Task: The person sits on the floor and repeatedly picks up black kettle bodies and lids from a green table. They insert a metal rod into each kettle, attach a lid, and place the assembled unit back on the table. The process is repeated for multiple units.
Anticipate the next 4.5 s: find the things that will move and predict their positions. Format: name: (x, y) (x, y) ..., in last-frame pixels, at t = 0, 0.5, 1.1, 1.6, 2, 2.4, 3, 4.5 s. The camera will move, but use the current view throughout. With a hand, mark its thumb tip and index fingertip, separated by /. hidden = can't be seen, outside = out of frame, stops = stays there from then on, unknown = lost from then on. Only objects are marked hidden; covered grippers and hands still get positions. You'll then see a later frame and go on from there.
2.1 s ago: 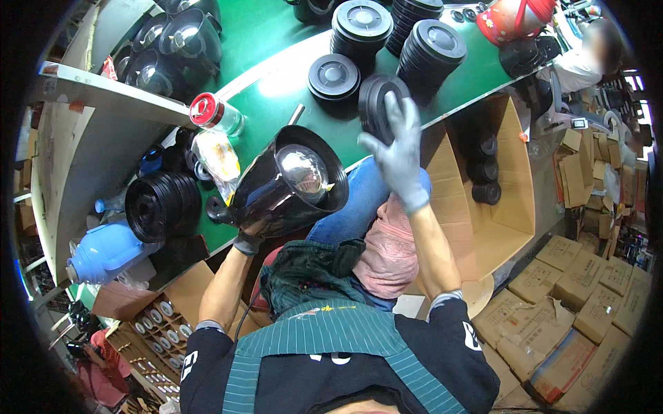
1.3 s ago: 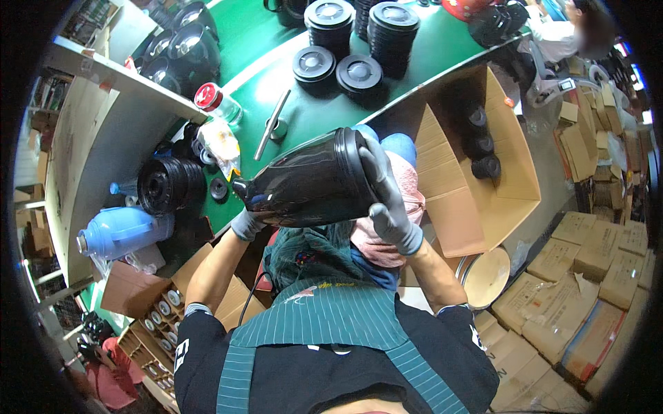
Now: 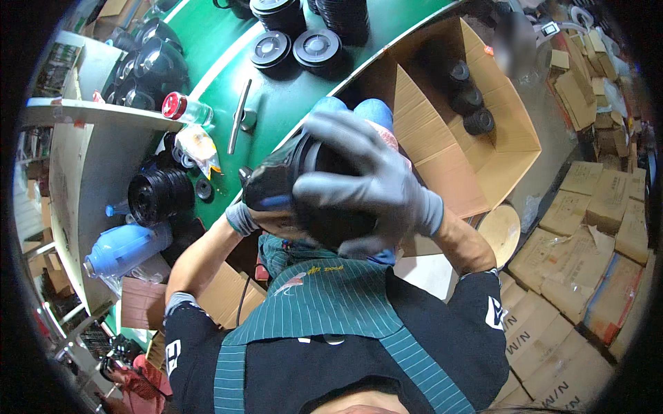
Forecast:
black kettle body: (285, 186) (288, 171) (306, 180) (313, 184) (366, 186) (340, 218) stops
round black lid: (337, 191) (355, 163) (367, 169) (383, 183) (392, 151) (345, 188) stops
metal T-handle wrench: (241, 117) (241, 117) (241, 117) (241, 117) (241, 117) (246, 109) (360, 156) (320, 180)
left hand: (296, 215)/(309, 162) (246, 167)/(254, 151) (263, 186)/(265, 152) (273, 184)/(276, 150) (313, 202)/(325, 172) (255, 116)/(244, 104) (368, 205)/(354, 138) (320, 186)/(298, 178)
right hand: (333, 247)/(301, 170) (373, 181)/(350, 114) (362, 148)/(344, 132) (388, 171)/(373, 124) (383, 155)/(375, 132) (387, 142)/(375, 117) (365, 126)/(342, 119) (372, 96)/(310, 98)

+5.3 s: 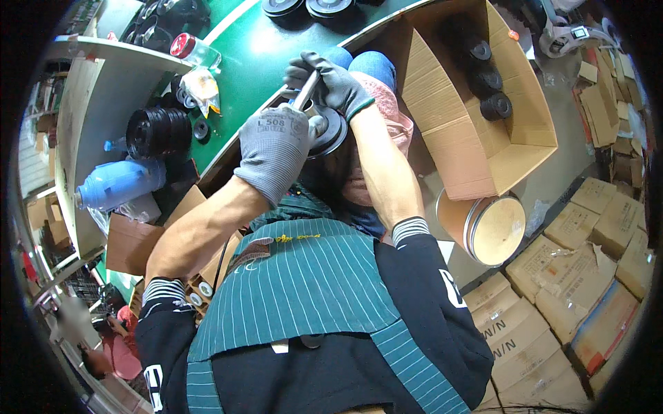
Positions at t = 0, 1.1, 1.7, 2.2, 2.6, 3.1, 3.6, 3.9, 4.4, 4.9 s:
black kettle body: (323, 166) (323, 166) (324, 137) (234, 5) outside outside stops
black kettle body: hidden hidden hidden outside outside outside outside (209, 46) (237, 68) (252, 105)
round black lid: (324, 129) (324, 129) (329, 110) outside hidden hidden hidden hidden hidden hidden
metal T-handle wrench: (301, 101) (323, 112) (249, 60) (246, 54) (243, 49) stops
left hand: (314, 124)/(289, 127) (325, 92)/(317, 93) (253, 70)/(245, 81) (232, 49)/(208, 25) outside outside outside (197, 72)/(195, 43) (221, 89)/(212, 74) (245, 119)/(249, 108)
right hand: (310, 54)/(294, 61) (384, 135)/(368, 155) (319, 162)/(351, 90) (340, 15)/(313, 25) (341, 83)/(313, 98) (335, 87)/(310, 104) outside (278, 73)/(268, 38) (276, 66)/(294, 62) (311, 23)/outside

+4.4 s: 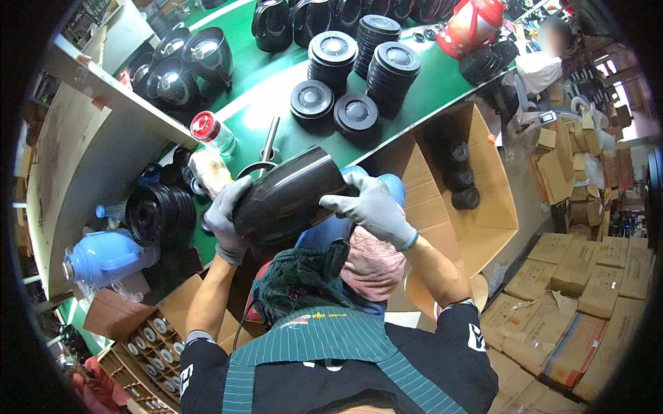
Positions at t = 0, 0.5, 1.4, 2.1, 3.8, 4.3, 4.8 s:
black kettle body: (290, 197) (267, 206) (326, 225) (346, 249) (361, 249) (412, 271) (390, 267)
round black lid: (355, 112) (354, 113) (384, 219) (399, 240) (425, 261) (426, 235) (370, 254)
metal T-handle wrench: (269, 145) (269, 145) (269, 145) (269, 145) (269, 145) (269, 145) (334, 164)
left hand: (253, 199)/(245, 180) (258, 221)/(260, 207) (268, 208)/(270, 190) (282, 223)/(284, 196) (294, 211)/(297, 199) (324, 257)/(351, 237) (320, 183)/(324, 158)
right hand: (324, 199)/(332, 189) (334, 133)/(359, 103) (385, 260)/(374, 192) (405, 248)/(395, 189) (393, 284)/(425, 219) (409, 237)/(414, 208) (439, 215)/(416, 190)

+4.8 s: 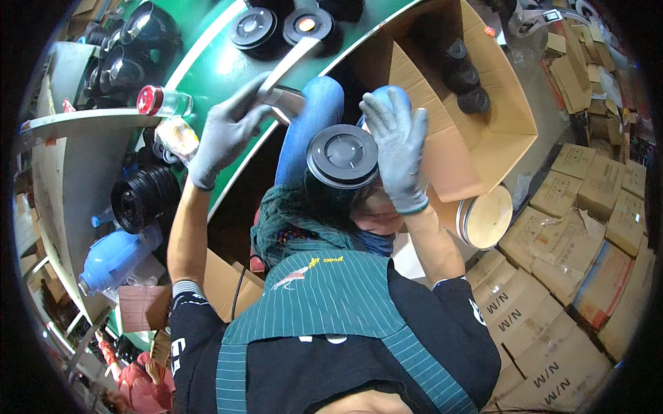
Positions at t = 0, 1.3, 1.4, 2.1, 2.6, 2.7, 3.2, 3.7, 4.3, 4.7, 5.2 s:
black kettle body: (337, 188) (337, 188) (337, 188) (337, 188) (329, 204) (326, 201) (255, 81) outside stops
black kettle body: (152, 31) (152, 31) (152, 31) (152, 31) (152, 31) (152, 31) (152, 31) (152, 31) (160, 28) (198, 70) (245, 152)
round black lid: (343, 156) (343, 156) (343, 156) (343, 156) (337, 176) (335, 173) (307, 42) hidden hidden hidden hidden
metal T-handle wrench: (276, 83) (327, 155) (329, 160) (362, 176) (228, 93) (233, 100) (229, 96) (223, 89) stops
left hand: (268, 108)/(268, 81) (287, 115)/(306, 111) (286, 112)/(311, 115) (442, 154)/(426, 172) (233, 110)/(231, 102) (237, 113)/(224, 105) (241, 136)/(204, 106) outside (159, 36)/(157, 22) (188, 112)/(189, 92) (239, 186)/(241, 162)
right hand: (423, 114)/(391, 88) (385, 120)/(361, 128) (392, 130)/(370, 149) (287, 264)/(306, 235) (341, 219)/(352, 156) (339, 218)/(347, 160) (336, 54)/(303, 56) (345, 110)/(315, 117) (315, 114)/(298, 113) (225, 98)/(197, 78) (284, 197)/(270, 177)

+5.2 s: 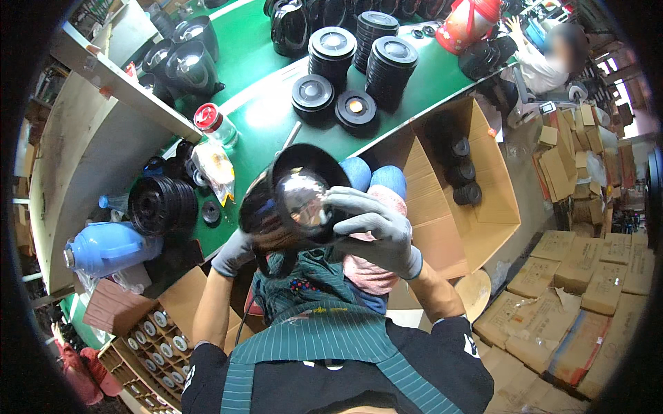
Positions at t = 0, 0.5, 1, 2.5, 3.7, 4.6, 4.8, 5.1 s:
black kettle body: (290, 202) (267, 201) (280, 222) (286, 233) (297, 231) (300, 212) (306, 224) (307, 228)
round black lid: (355, 108) (355, 108) (355, 108) (355, 108) (352, 106) (355, 204) (366, 225) (375, 237)
small orange scrap: (355, 106) (355, 106) (353, 107) (423, 96) stops
left hand: (268, 230)/(274, 209) (273, 215)/(274, 190) (274, 227)/(275, 202) (279, 234)/(279, 207) (289, 236)/(293, 210) (283, 223)/(288, 201) (278, 221)/(284, 201) (257, 207)/(269, 195)
right hand: (336, 247)/(339, 227) (354, 121)/(363, 106) (357, 115)/(357, 109) (392, 118)/(394, 110) (345, 122)/(371, 93) (351, 246)/(361, 181) (363, 261)/(377, 193) (371, 265)/(387, 196)

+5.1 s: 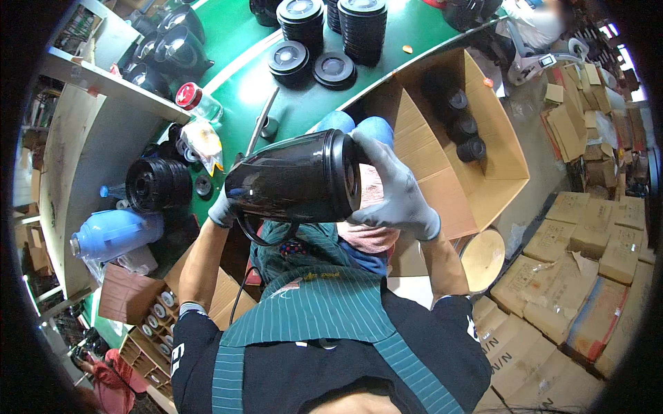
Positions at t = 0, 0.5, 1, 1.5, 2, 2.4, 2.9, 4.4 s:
black kettle body: (287, 181) (285, 175) (302, 175) (308, 189) (316, 187) (352, 198) (336, 225) (336, 225)
round black lid: (345, 176) (341, 164) (343, 161) (355, 182) (388, 180) (377, 162) (349, 190) (349, 190)
metal T-handle wrench: (263, 123) (263, 123) (263, 123) (263, 123) (263, 123) (263, 123) (346, 146) (352, 170)
left hand: (245, 170)/(257, 159) (225, 161)/(247, 152) (225, 162)/(250, 149) (214, 155)/(263, 150) (276, 172)/(282, 148) (297, 178)/(303, 154) (329, 159)/(340, 131) (421, 154)/(411, 187)
right hand: (350, 211)/(355, 134) (370, 167)/(362, 146) (352, 166)/(346, 133) (349, 199)/(360, 124) (392, 155)/(371, 136) (368, 180)/(361, 141) (431, 152)/(393, 126) (290, 252)/(321, 245)

